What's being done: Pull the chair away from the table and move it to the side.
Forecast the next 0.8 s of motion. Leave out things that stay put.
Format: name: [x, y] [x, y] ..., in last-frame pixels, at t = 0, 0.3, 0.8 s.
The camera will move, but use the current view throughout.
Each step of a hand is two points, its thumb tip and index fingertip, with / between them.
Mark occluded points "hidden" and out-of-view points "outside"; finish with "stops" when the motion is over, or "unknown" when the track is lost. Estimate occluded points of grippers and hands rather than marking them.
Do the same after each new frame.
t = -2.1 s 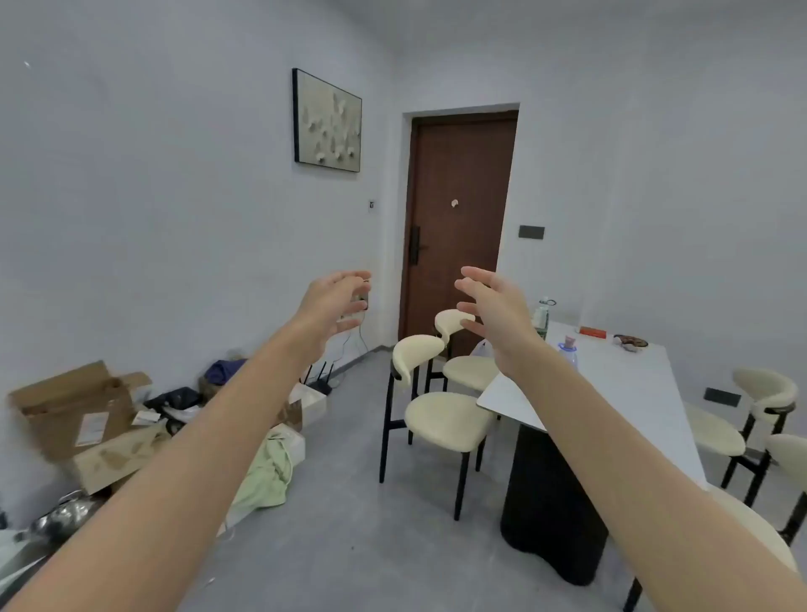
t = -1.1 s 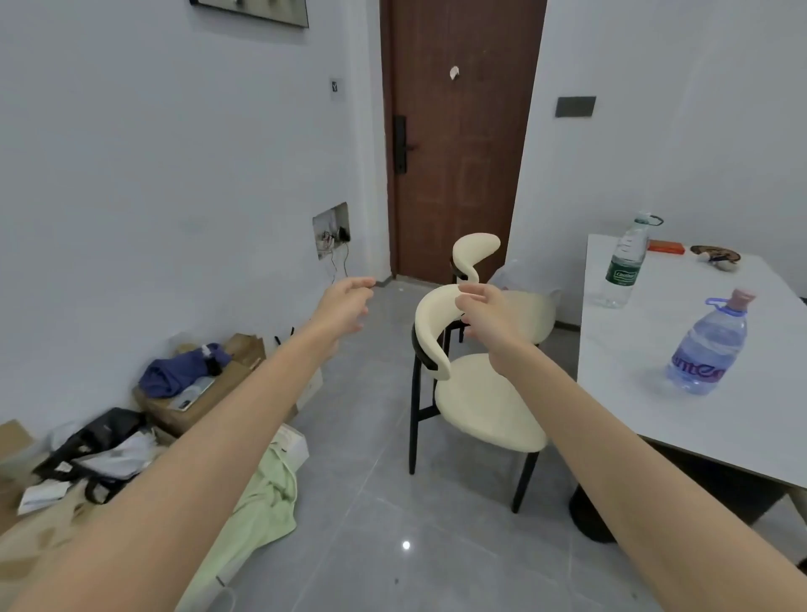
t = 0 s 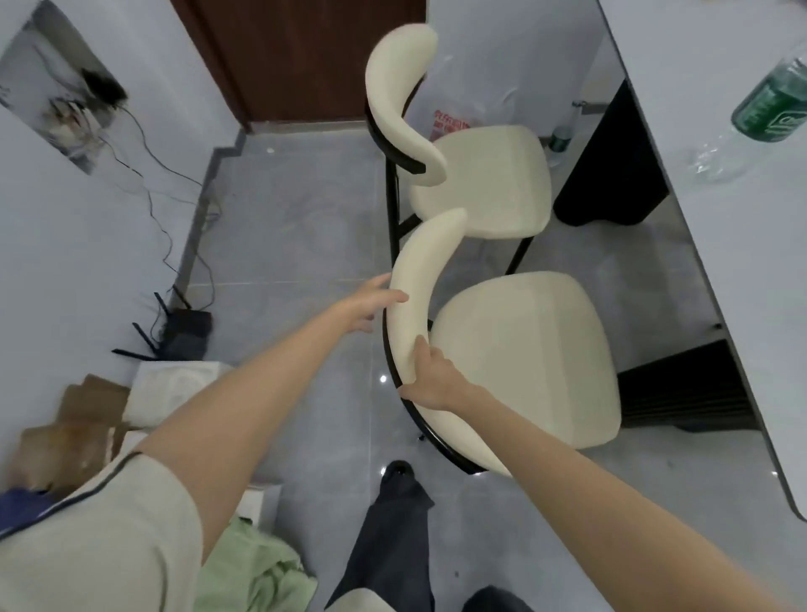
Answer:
cream chair with black legs: [504, 360] [504, 357] [526, 375]
left hand: [407, 296]/[391, 277] [422, 302]/[403, 276] [447, 378]/[422, 347]
right hand: [402, 388]/[422, 341] [408, 386]/[425, 327] [473, 477]/[461, 398]

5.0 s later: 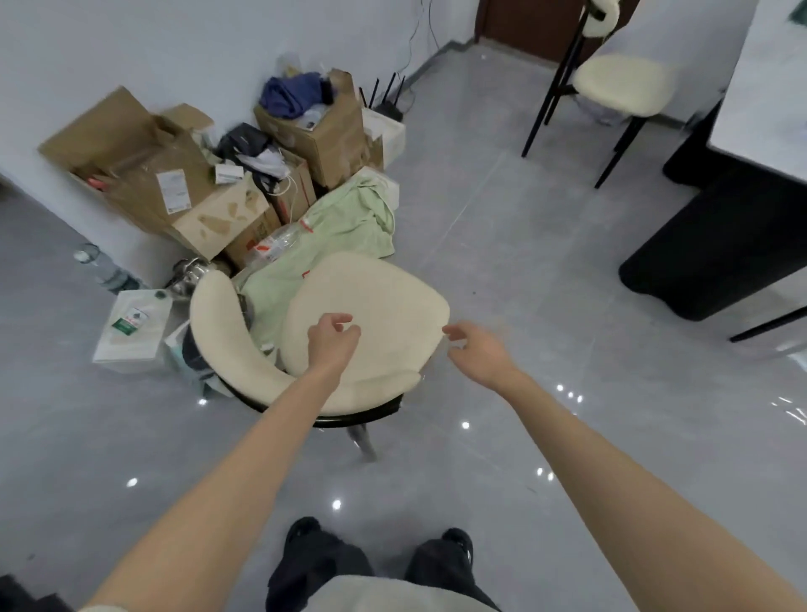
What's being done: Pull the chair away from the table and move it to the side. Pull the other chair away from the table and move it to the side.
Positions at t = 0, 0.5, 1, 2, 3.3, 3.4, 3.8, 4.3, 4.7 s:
cream chair with black legs: [612, 83] [612, 83] [612, 83] [630, 48] [620, 90] [616, 91] [598, 102] [561, 110] [545, 130]
left hand: [355, 328]/[351, 317] [523, 178]/[521, 169] [602, 14]/[600, 11] outside outside outside [596, 18]/[574, 25] [557, 52]/[534, 69] [527, 98]/[509, 111]
right hand: [455, 347]/[445, 327] [618, 212]/[609, 196] [659, 48]/[654, 40] outside [608, 10]/[607, 2] [609, 16]/[605, 8] [615, 49]/[603, 38] [583, 85]/[573, 80] [577, 129]/[562, 115]

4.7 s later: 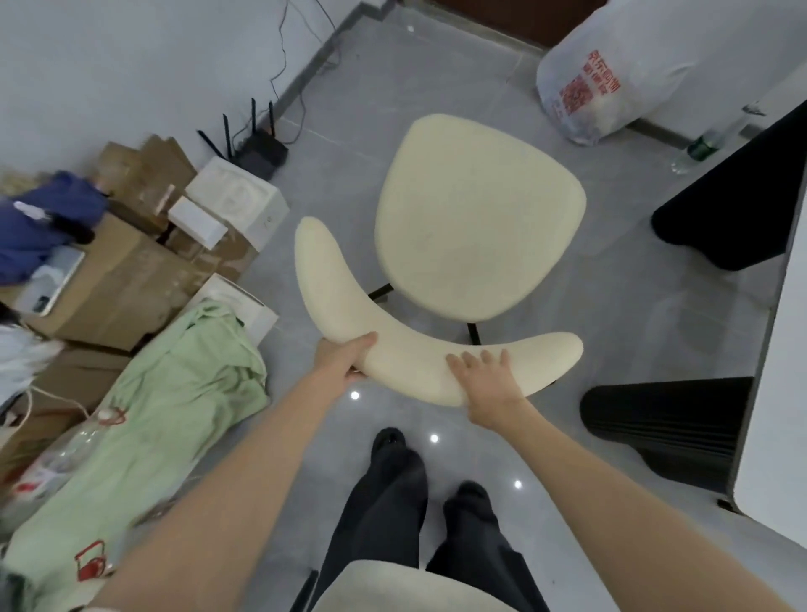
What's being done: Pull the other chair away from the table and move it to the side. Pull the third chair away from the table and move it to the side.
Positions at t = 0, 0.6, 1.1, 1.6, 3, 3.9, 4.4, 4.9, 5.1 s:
cream chair with black legs: [467, 242] [533, 477] outside outside outside hidden outside stops
left hand: [378, 335]/[355, 337] [434, 594]/[435, 516] outside outside outside outside unknown
right hand: [474, 404]/[451, 352] [548, 584]/[506, 523] outside outside outside outside unknown

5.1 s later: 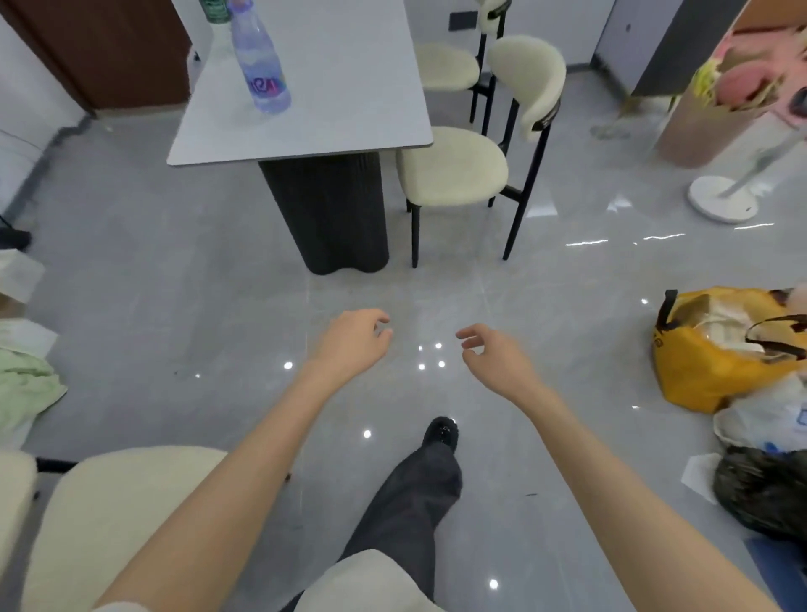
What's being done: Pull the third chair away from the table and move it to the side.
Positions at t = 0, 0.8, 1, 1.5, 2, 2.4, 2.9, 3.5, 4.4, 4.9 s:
cream chair with black legs: [467, 162] [467, 162] [467, 162] [467, 162] [461, 166] [462, 167] [486, 158] [503, 144] [552, 118] [588, 96]
left hand: [387, 327]/[387, 315] [517, 111]/[509, 105] [537, 82]/[526, 79] [555, 50]/[536, 53] [538, 66]/[524, 79] [565, 53]/[539, 83] [590, 67]/[568, 68] [603, 86]/[585, 81] [664, 37]/[653, 39] outside/[679, 5]
right hand: [468, 350]/[457, 333] [568, 116]/[558, 106] [590, 80]/[576, 71] [588, 37]/[565, 28] [554, 46]/[537, 56] [547, 60]/[537, 69] [571, 38]/[565, 48] [614, 58]/[596, 64] [657, 15]/[650, 25] outside

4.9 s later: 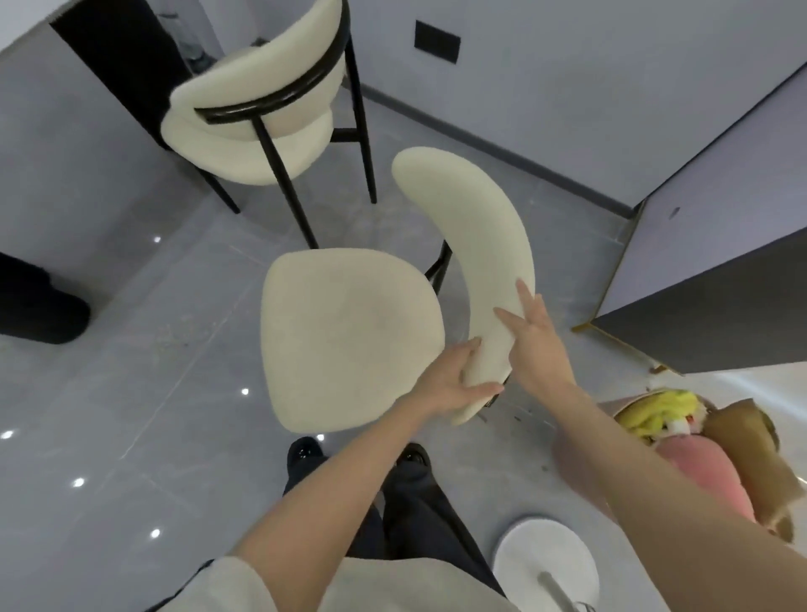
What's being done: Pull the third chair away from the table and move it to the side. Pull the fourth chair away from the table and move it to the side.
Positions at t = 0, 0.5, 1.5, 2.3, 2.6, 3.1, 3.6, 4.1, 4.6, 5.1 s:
cream chair with black legs: [378, 331] [375, 327] [439, 275] [447, 257] [476, 220] [513, 154] [519, 129] stops
left hand: [509, 386]/[488, 353] [421, 310]/[438, 279] [479, 120]/[494, 70] [463, 71]/[493, 44] [480, 41]/[522, 5] outside outside outside outside [282, 67]/[277, 41]
right hand: [532, 345]/[498, 306] [491, 358]/[507, 298] [570, 180]/[570, 140] [577, 137]/[580, 121] [590, 94]/[607, 60] [621, 27]/outside outside outside outside [300, 10]/[303, 11]

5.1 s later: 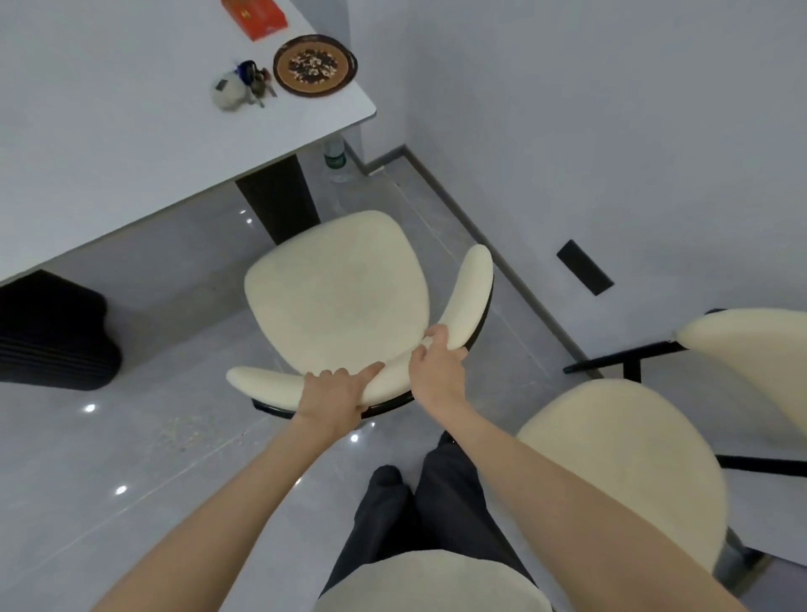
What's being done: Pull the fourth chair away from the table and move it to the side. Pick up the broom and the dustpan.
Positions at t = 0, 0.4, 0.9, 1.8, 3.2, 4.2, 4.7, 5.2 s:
cream chair with black legs: [347, 309] [393, 301] [426, 288] [443, 280] [461, 257] [461, 257] [461, 257] hidden
left hand: [368, 396]/[379, 351] [524, 348]/[511, 305] [577, 262]/[590, 229] [597, 183]/[641, 155] [492, 159]/[506, 127] outside outside unknown
right hand: [421, 343]/[426, 329] [555, 271]/[542, 263] [639, 287]/[634, 276] [621, 233]/[646, 197] [558, 200]/[568, 169] [40, 571]/[8, 510] outside unknown

